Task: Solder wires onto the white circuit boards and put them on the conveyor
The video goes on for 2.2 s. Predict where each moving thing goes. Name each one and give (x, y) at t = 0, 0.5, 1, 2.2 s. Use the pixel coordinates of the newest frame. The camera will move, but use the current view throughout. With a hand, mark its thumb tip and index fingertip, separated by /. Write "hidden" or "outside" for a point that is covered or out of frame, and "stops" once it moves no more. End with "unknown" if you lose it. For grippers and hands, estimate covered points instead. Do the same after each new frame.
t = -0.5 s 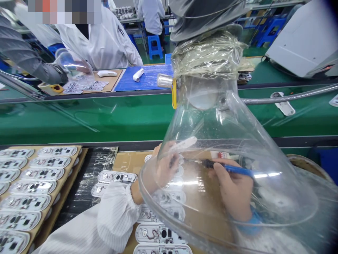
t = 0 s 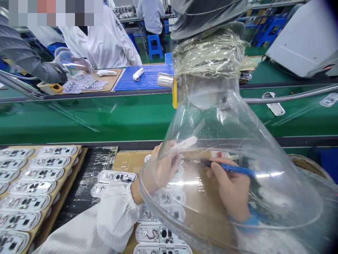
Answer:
blue soldering iron: hidden (229, 167) (257, 180) (252, 178)
white circuit board with wired cover: (180, 147) (180, 147) (161, 121) (119, 117)
left hand: (177, 156)/(178, 161) (176, 156)/(176, 163) (159, 130)/(158, 132) (115, 187)/(125, 168)

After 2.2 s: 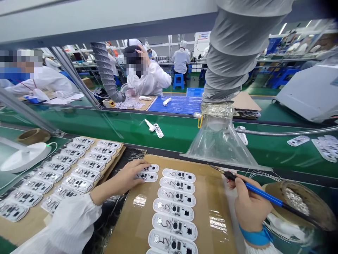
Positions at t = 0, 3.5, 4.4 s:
blue soldering iron: (254, 189) (249, 182) (253, 190)
white oval circuit board: (148, 168) (202, 163) (216, 177)
left hand: (141, 179)/(151, 166) (197, 159)/(195, 166) (208, 177)/(210, 183)
right hand: (236, 176)/(235, 175) (235, 169)/(229, 164) (236, 170)/(233, 166)

